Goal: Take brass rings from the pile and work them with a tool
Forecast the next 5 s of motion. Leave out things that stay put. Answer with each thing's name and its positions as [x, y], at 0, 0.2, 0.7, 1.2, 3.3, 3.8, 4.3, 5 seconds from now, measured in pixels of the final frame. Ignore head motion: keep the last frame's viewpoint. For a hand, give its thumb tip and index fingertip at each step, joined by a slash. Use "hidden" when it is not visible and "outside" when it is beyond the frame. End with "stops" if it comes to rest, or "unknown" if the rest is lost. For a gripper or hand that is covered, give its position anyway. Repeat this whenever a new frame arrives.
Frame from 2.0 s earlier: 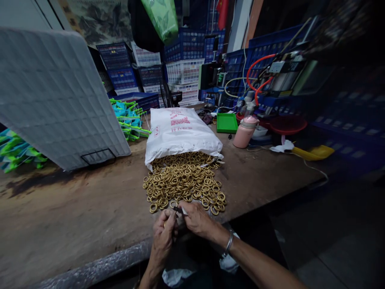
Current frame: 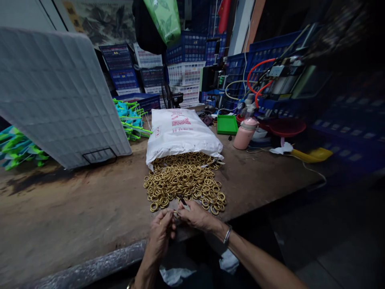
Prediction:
small knife with white-wrapped handle: [185, 204] [183, 204] [187, 206] [187, 204] [195, 182] [209, 179] [214, 205] [205, 200]
left hand: [172, 212]/[173, 213] [172, 211]/[173, 214] [179, 213]/[179, 220] [178, 213]/[179, 219] unknown
right hand: [179, 213]/[180, 215] [179, 211]/[180, 214] [180, 208]/[184, 213] [182, 206]/[182, 213] [194, 183]/[195, 177] [207, 180]/[206, 178] [213, 207]/[210, 201] [208, 202]/[203, 197]

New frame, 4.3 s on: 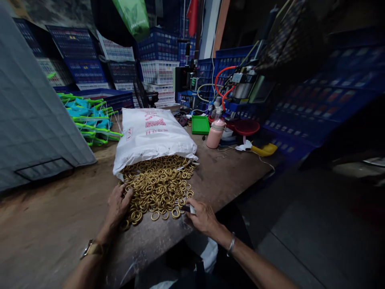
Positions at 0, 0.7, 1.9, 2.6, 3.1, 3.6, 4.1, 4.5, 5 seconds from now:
small knife with white-wrapped handle: [189, 209] [181, 205] [192, 191] [197, 191] [200, 193] [188, 198] [173, 206] [169, 198] [171, 211]
brass ring: hidden hidden [182, 197] [189, 191] [191, 194] [177, 203] [161, 208] [158, 210] [159, 219]
right hand: [189, 211]/[186, 206] [184, 207]/[179, 202] [185, 193]/[188, 202] [193, 191]/[191, 195] [193, 190]/[194, 198] [180, 197]/[182, 205] [163, 205]/[169, 212] [160, 205]/[162, 211] [160, 216]/[163, 218]

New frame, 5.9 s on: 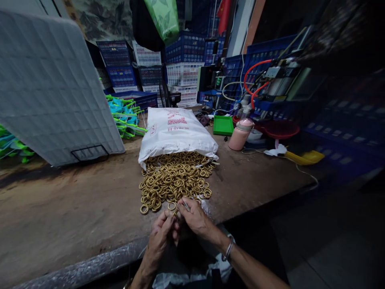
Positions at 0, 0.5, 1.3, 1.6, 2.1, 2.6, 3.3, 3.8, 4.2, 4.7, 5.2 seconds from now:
small knife with white-wrapped handle: [185, 206] [180, 218] [181, 207] [180, 208] [178, 215] [176, 213] [175, 216] [173, 220] [175, 219] [175, 227] [174, 228]
brass ring: [176, 213] [171, 215] [169, 229] [163, 221] hidden hidden hidden hidden hidden hidden hidden
brass ring: hidden hidden hidden [170, 212] [165, 221] [166, 220] [166, 219] [164, 220] stops
left hand: [172, 214]/[173, 221] [172, 214]/[173, 221] [167, 230]/[168, 239] [163, 224]/[164, 230] [159, 220]/[163, 225] [164, 222]/[163, 223] [167, 220]/[167, 219] [165, 218]/[165, 225] [167, 219]/[166, 227] stops
right hand: [178, 205]/[180, 213] [188, 224]/[178, 219] [188, 213]/[181, 211] [172, 210]/[172, 220] [168, 215]/[169, 222] [167, 214]/[172, 225] [166, 220]/[166, 220] [164, 223]/[165, 225] [165, 220]/[170, 228] [182, 230]/[173, 228] [181, 228]/[175, 226]

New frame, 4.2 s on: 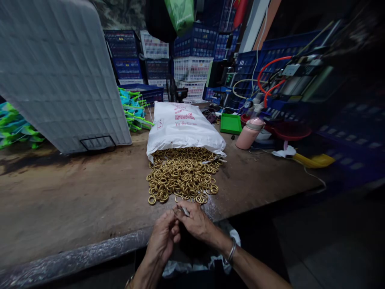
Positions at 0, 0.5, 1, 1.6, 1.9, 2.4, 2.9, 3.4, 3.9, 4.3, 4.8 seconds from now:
small knife with white-wrapped handle: [184, 210] [182, 219] [181, 219] [186, 204] [191, 191] [195, 188] [198, 194] [191, 202] [188, 203] [191, 202] [191, 201]
brass ring: [175, 210] [176, 213] [175, 213] [180, 222] [177, 222] [177, 216] [175, 215] hidden hidden hidden hidden
left hand: [177, 210]/[175, 217] [176, 210]/[173, 218] [176, 211]/[173, 218] [181, 217]/[176, 223] [181, 219]/[182, 215] [179, 215]/[179, 212] [173, 206]/[173, 206] [176, 204]/[177, 207] [180, 208]/[180, 211] [180, 208]/[181, 217] [180, 208]/[180, 216]
right hand: [175, 211]/[179, 219] [190, 222]/[181, 219] [189, 220]/[182, 218] [196, 206]/[190, 205] [196, 194]/[194, 190] [199, 191]/[194, 188] [190, 193]/[190, 198] [181, 201]/[181, 206] [180, 200]/[184, 211] [183, 199]/[184, 210] [184, 199]/[183, 209]

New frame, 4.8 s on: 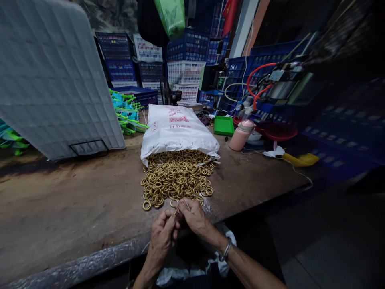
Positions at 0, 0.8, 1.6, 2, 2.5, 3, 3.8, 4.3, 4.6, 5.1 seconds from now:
small knife with white-wrapped handle: [186, 205] [188, 200] [186, 175] [192, 176] [187, 180] [184, 188] [186, 190] [184, 195] [186, 195] [179, 201]
brass ring: [177, 213] [179, 222] [165, 225] hidden hidden hidden hidden hidden hidden hidden
brass ring: hidden hidden hidden hidden [182, 192] [177, 190] [177, 196] [175, 203] [175, 202] [173, 200]
left hand: [175, 213]/[176, 221] [178, 222]/[177, 230] [168, 209]/[169, 215] [174, 189]/[174, 191] [178, 192]/[181, 187] [177, 193]/[179, 194] [176, 197]/[177, 198] [173, 203]/[174, 205] [173, 202]/[174, 206] [177, 200]/[175, 205]
right hand: [179, 204]/[179, 213] [195, 204]/[188, 201] [190, 179]/[187, 179] [187, 180]/[186, 183] [180, 187]/[182, 191] [179, 187]/[180, 191] [177, 190]/[181, 199] [177, 196]/[180, 203] [182, 197]/[181, 200] [187, 206]/[179, 202]

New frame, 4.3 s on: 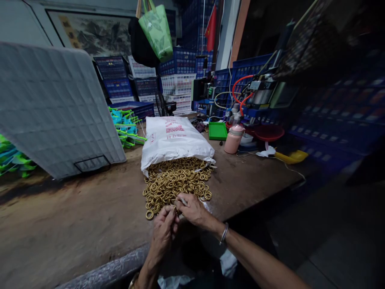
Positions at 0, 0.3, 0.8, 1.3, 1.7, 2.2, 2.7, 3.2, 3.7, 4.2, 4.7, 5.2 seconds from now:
small knife with white-wrapped handle: [183, 201] [185, 200] [179, 207] [186, 197] [184, 197] [184, 201] [184, 202] [183, 205] [181, 204] [182, 203] [177, 211] [175, 212]
left hand: [174, 209]/[175, 211] [174, 208]/[174, 212] [176, 206]/[176, 211] [173, 206]/[174, 211] [169, 207]/[170, 211] [168, 208]/[166, 208] [170, 207]/[167, 206] [170, 207]/[168, 208] [171, 208]/[170, 207] [172, 208]/[173, 211] stops
right hand: [177, 202]/[180, 209] [182, 203]/[181, 206] [188, 212]/[180, 209] [182, 197]/[182, 205] [177, 204]/[177, 206] [176, 205]/[176, 208] [178, 204]/[175, 202] [175, 204]/[174, 208] [173, 202]/[173, 210] [175, 202]/[174, 209] [184, 217]/[176, 214] [183, 214]/[175, 212]

